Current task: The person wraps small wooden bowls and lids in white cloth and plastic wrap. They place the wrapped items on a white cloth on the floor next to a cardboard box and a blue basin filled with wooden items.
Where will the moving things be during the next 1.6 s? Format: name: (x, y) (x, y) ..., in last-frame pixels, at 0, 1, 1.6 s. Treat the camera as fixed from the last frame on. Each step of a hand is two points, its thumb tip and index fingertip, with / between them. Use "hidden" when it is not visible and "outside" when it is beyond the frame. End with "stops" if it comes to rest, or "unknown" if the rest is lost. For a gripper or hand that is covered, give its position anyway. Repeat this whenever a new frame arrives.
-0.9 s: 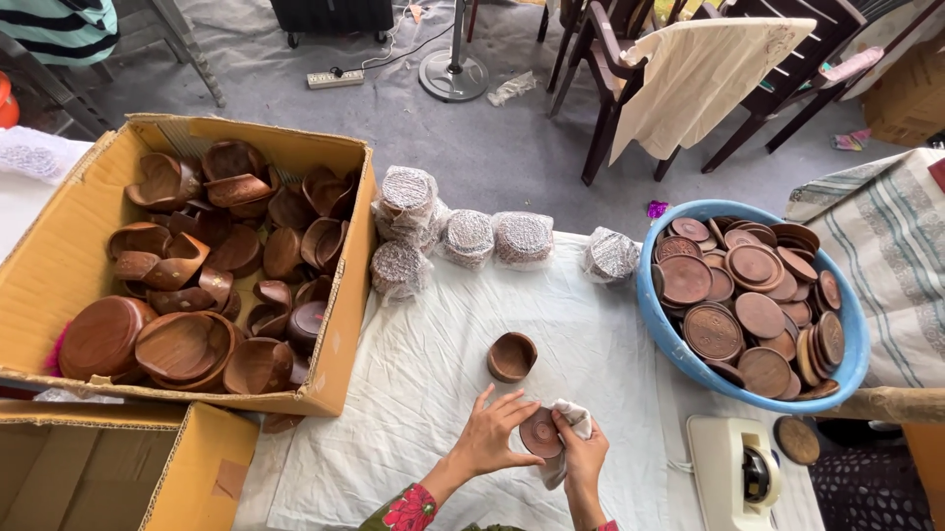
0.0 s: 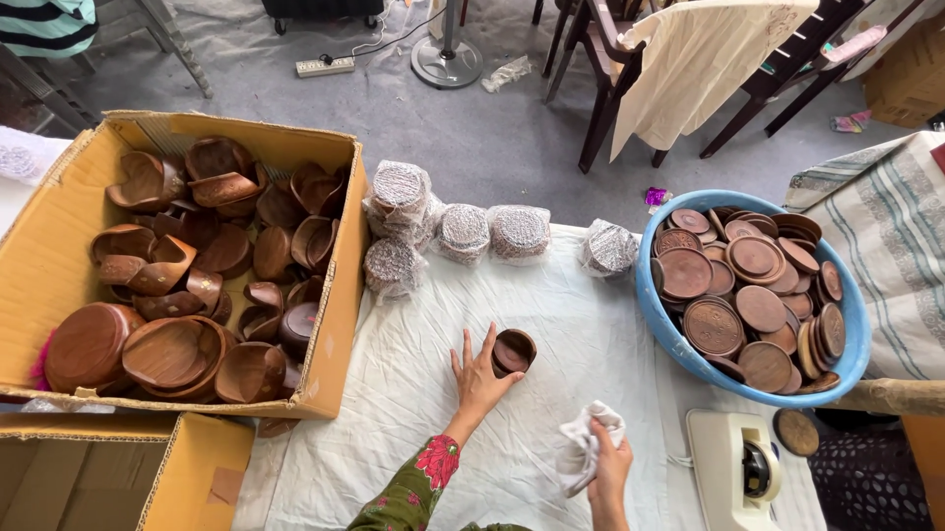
white wiping cloth: (586, 444) (642, 405) (756, 300)
left hand: (524, 378)/(491, 323) (541, 433)/(536, 410) (481, 430)/(482, 419)
right hand: (595, 421)/(597, 414) (651, 385)/(657, 378) (745, 289)/(777, 265)

